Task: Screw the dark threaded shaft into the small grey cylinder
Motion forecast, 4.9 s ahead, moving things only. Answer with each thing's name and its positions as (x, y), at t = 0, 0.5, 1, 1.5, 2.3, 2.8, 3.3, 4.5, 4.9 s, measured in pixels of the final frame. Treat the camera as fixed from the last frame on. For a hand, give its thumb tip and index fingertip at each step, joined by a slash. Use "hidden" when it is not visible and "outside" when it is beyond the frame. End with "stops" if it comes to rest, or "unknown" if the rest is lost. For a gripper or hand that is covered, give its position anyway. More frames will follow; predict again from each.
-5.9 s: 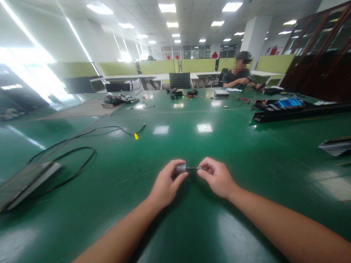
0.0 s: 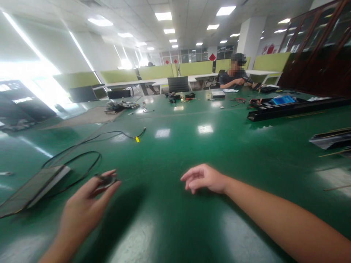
small grey cylinder with dark threaded shaft: (108, 180) (181, 166) (183, 170) stops
left hand: (119, 181)/(114, 174) (185, 171)/(184, 162) (185, 174)/(186, 167) stops
right hand: (188, 188)/(182, 181) (196, 170)/(190, 159) (194, 177)/(189, 169) (192, 176)/(187, 172) (191, 176)/(187, 174) (191, 175)/(188, 174) stops

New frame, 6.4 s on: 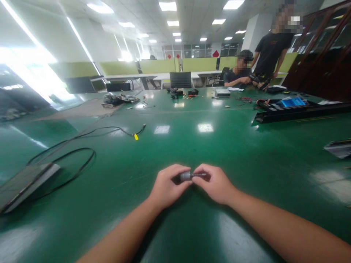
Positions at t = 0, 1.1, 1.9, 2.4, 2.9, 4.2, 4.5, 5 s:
small grey cylinder with dark threaded shaft: (187, 176) (186, 174) (186, 174) (186, 174) (185, 173) (183, 170) stops
left hand: (192, 181)/(192, 173) (191, 179)/(191, 171) (190, 179)/(190, 171) (189, 178)/(188, 169) (188, 178)/(187, 169) (188, 175)/(185, 166) stops

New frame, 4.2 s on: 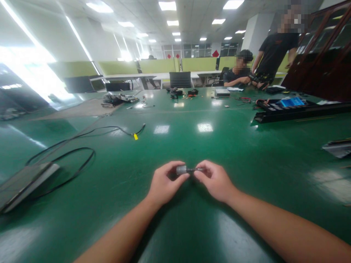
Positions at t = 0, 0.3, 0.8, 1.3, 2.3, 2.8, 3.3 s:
small grey cylinder with dark threaded shaft: (183, 169) (183, 170) (182, 170) (182, 170) (181, 169) (180, 168) (177, 166)
left hand: (188, 175)/(185, 166) (187, 175)/(185, 165) (187, 175)/(184, 166) (187, 174)/(184, 165) (186, 173)/(183, 165) (186, 173)/(183, 165) (182, 170)/(174, 166)
right hand: (196, 173)/(196, 173) (196, 173)/(196, 173) (197, 173)/(197, 173) (197, 172)/(197, 173) (198, 171)/(198, 172) (199, 171)/(199, 172) (205, 162)/(204, 166)

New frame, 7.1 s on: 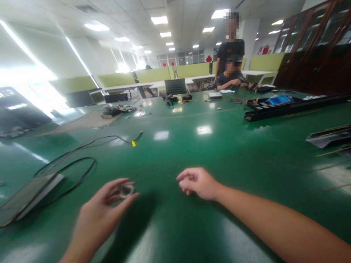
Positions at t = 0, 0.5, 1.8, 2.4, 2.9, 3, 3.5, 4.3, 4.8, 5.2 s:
small grey cylinder with dark threaded shaft: (126, 191) (177, 178) (178, 177) (178, 176) (178, 176) (178, 176) (178, 175) stops
left hand: (147, 191)/(139, 179) (180, 182)/(181, 171) (182, 184)/(180, 173) (181, 182)/(181, 172) (182, 181)/(178, 173) (182, 181)/(178, 173) (182, 181)/(180, 172) (181, 181)/(180, 171) stops
right hand: (180, 186)/(177, 181) (190, 183)/(184, 172) (185, 181)/(183, 177) (185, 180)/(184, 178) (185, 179)/(184, 178) (184, 178)/(184, 178) (184, 178)/(184, 178) (184, 177)/(185, 176) (185, 177)/(186, 174) (186, 176)/(186, 173)

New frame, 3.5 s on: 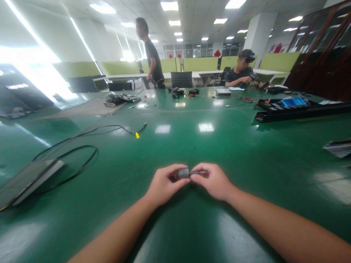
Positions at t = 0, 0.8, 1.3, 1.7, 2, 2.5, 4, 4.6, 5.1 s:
small grey cylinder with dark threaded shaft: (185, 173) (184, 172) (183, 172) (183, 171) (183, 171) (182, 169) (180, 167) stops
left hand: (188, 180)/(187, 169) (187, 179)/(186, 168) (186, 178)/(185, 167) (186, 178)/(185, 167) (186, 178)/(184, 167) (186, 177)/(183, 165) (184, 174)/(181, 163) stops
right hand: (192, 177)/(191, 176) (192, 175)/(192, 174) (192, 175)/(193, 172) (193, 175)/(194, 171) (193, 174)/(193, 171) (194, 173)/(194, 170) (196, 169)/(197, 168) stops

